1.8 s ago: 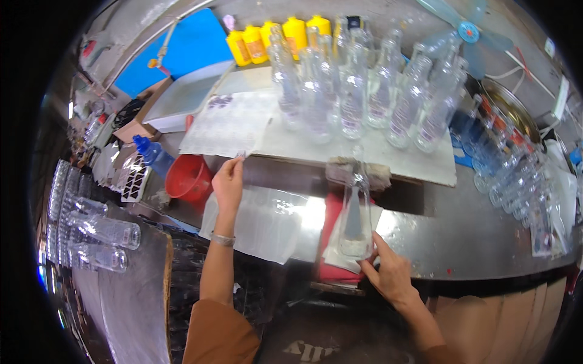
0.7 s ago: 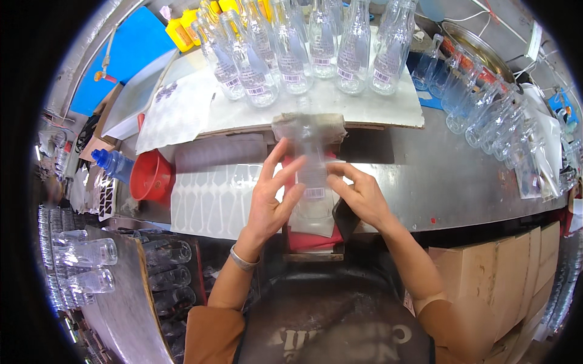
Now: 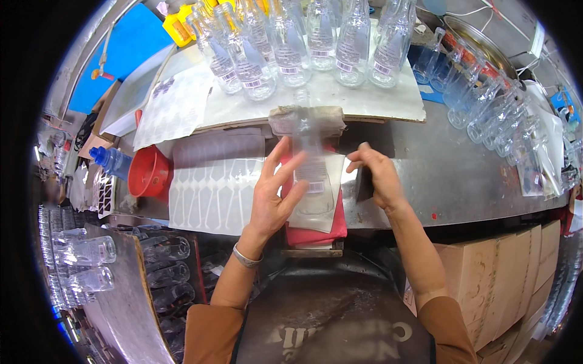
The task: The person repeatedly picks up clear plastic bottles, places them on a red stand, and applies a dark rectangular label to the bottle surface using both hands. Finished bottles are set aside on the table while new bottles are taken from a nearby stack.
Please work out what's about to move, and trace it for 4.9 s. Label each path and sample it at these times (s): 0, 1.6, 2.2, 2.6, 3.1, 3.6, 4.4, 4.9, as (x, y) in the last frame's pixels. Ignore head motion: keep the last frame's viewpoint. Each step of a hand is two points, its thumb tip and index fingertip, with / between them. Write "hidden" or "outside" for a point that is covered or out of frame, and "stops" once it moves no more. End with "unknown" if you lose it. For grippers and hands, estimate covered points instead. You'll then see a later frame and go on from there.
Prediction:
clear bottle: (312, 170) (311, 171) (311, 168) (314, 170) (311, 168) (306, 169) (424, 64) (426, 65)
black squeegee card: (363, 184) (304, 231) (319, 154) (295, 133) (308, 225) (359, 196) (443, 78) (477, 128)
clear barcode label: (314, 182) (310, 181) (311, 181) (317, 181) (313, 181) (308, 194) (422, 84) (418, 83)
left hand: (305, 184)/(305, 153) (309, 221)/(277, 170) (306, 219)/(280, 171) (320, 218)/(270, 172) (288, 214)/(260, 170) (307, 166)/(301, 144) (334, 208)/(318, 162) (332, 205)/(325, 167)
right hand: (360, 147)/(347, 158) (322, 224)/(312, 218) (336, 147)/(331, 125) (302, 165)/(304, 159) (327, 212)/(320, 202) (365, 198)/(353, 182) (422, 29)/(437, 33) (478, 97)/(488, 90)

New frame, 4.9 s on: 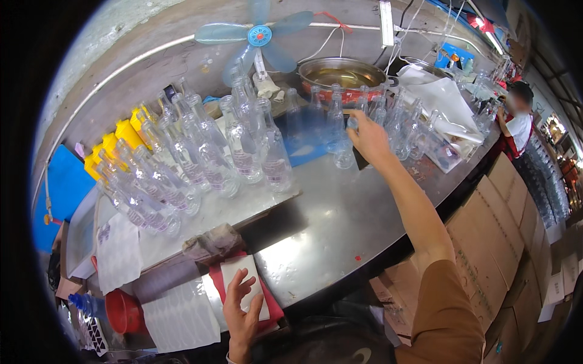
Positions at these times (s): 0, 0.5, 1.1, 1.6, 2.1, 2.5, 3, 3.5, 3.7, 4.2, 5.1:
clear bottle: (340, 130) (257, 272) (225, 279) (221, 278) stops
black squeegee card: (361, 158) (310, 239) (271, 299) (322, 306) (317, 309) (323, 310) (325, 310) (326, 306) (327, 306) (285, 312) (222, 312)
translucent white cover sheet: (179, 308) (179, 308) (179, 308) (179, 308) (179, 307) (181, 307) (180, 306) (172, 296) (180, 306) stops
left hand: (261, 296)/(241, 270) (266, 298)/(233, 257) (230, 285)/(213, 267) (215, 322)/(200, 310) (217, 336)/(214, 335) (215, 334)/(212, 334) (202, 332)/(202, 332) (175, 305)/(175, 308) (202, 325)/(203, 326) (180, 315)/(181, 316) (216, 346)/(202, 336)
right hand: (348, 131)/(355, 117) (266, 213)/(261, 192) (262, 303)/(252, 278) (293, 282)/(287, 266) (293, 281)/(286, 270) (297, 282)/(293, 273) (300, 283)/(295, 275) (303, 280)/(299, 272) (305, 279)/(300, 271) (224, 322)/(202, 311) (199, 307)/(202, 302)

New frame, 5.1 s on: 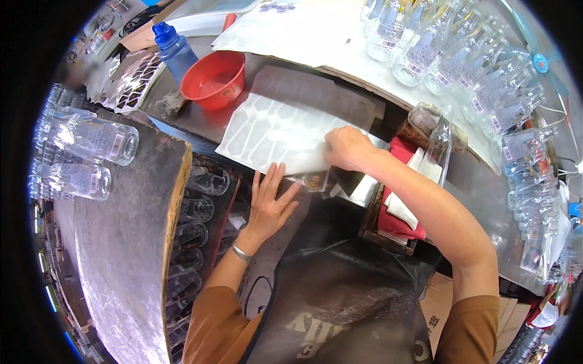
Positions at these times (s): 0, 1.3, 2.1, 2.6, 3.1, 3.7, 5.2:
black squeegee card: (346, 178) (364, 145) (452, 184) (569, 235) (545, 242) (523, 246) (426, 226)
translucent white cover sheet: (290, 126) (289, 106) (396, 26) (563, 193) hidden hidden hidden
left hand: (293, 200)/(297, 179) (286, 142)/(264, 107) (383, 14)/(375, 3) outside (200, 86)/(204, 90) (301, 72)/(297, 92) (326, 119)/(366, 130)
right hand: (331, 152)/(334, 151) (357, 103)/(363, 106) (455, 123)/(464, 92) unknown

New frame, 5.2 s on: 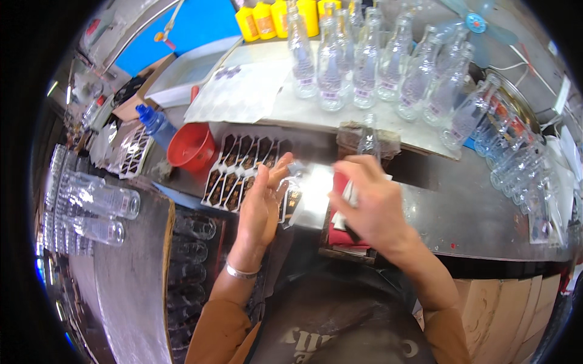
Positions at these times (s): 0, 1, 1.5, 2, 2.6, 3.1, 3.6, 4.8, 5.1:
clear bottle: (366, 159) (371, 172) (370, 172) (371, 176) (368, 179) (368, 178) (372, 177) stops
black squeegee card: (353, 231) (395, 199) hidden hidden hidden hidden (409, 194) (396, 156) (387, 144)
dark tie-shaped label: (290, 177) (371, 194) (369, 192) (371, 188) (369, 193) (368, 193) (373, 188) stops
left hand: (255, 165)/(293, 164) (360, 203)/(349, 159) (362, 180)/(369, 151) (355, 186)/(362, 160) (358, 190)/(366, 164) stops
right hand: (332, 193)/(337, 169) (384, 159)/(391, 153) (367, 197)/(378, 177) (376, 196)/(375, 186) (369, 199)/(374, 184) (370, 199)/(373, 185) (417, 168)/(403, 177) (395, 153)/(390, 136) (391, 142)/(385, 124)

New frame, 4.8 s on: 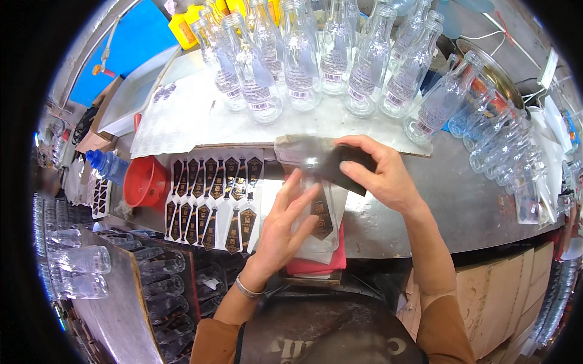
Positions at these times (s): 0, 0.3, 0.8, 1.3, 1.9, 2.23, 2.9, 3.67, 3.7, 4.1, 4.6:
black squeegee card: (347, 168) (333, 156) (322, 228) (343, 210) (364, 199) (332, 179) (317, 227) (323, 198) (317, 193) (337, 263) (349, 259)
right hand: (345, 165)/(337, 144) (338, 154)/(329, 132) (336, 231)/(320, 226) (320, 167)/(322, 181) (366, 186)/(359, 175) (336, 179)/(327, 158) (328, 230)/(317, 224) (335, 219)/(325, 208) (328, 206)/(316, 194) (351, 266)/(344, 253) (329, 223)/(330, 215)

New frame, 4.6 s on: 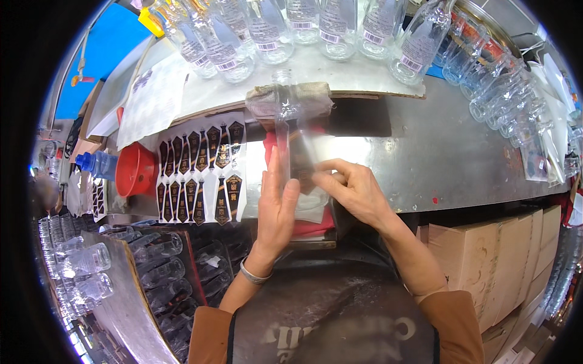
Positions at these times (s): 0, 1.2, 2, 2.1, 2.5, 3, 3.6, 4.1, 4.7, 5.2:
black squeegee card: (344, 217) (338, 93) (327, 125) (326, 122) (344, 118) (288, 114) (293, 190) (324, 221) (311, 136) (355, 225)
dark tie-shaped label: (303, 169) (304, 168) (301, 168) (302, 168) (301, 168) (299, 168) (293, 161) (303, 170) (305, 167) hidden
left hand: (298, 182)/(277, 148) (284, 114)/(283, 126) (276, 114)/(292, 116) (274, 112)/(293, 113) (280, 110)/(293, 118) (248, 147)/(257, 137) (310, 213)/(263, 161) (307, 206)/(285, 159) (312, 204)/(274, 156) (308, 202)/(274, 155)
right hand: (317, 177)/(319, 170) (346, 88)/(338, 65) (329, 117)/(334, 98) (328, 116)/(332, 97) (345, 109)/(346, 90) (311, 111)/(288, 90) (304, 201)/(290, 197) (344, 217)/(330, 210) (319, 146)/(308, 134) (328, 179)/(322, 171)

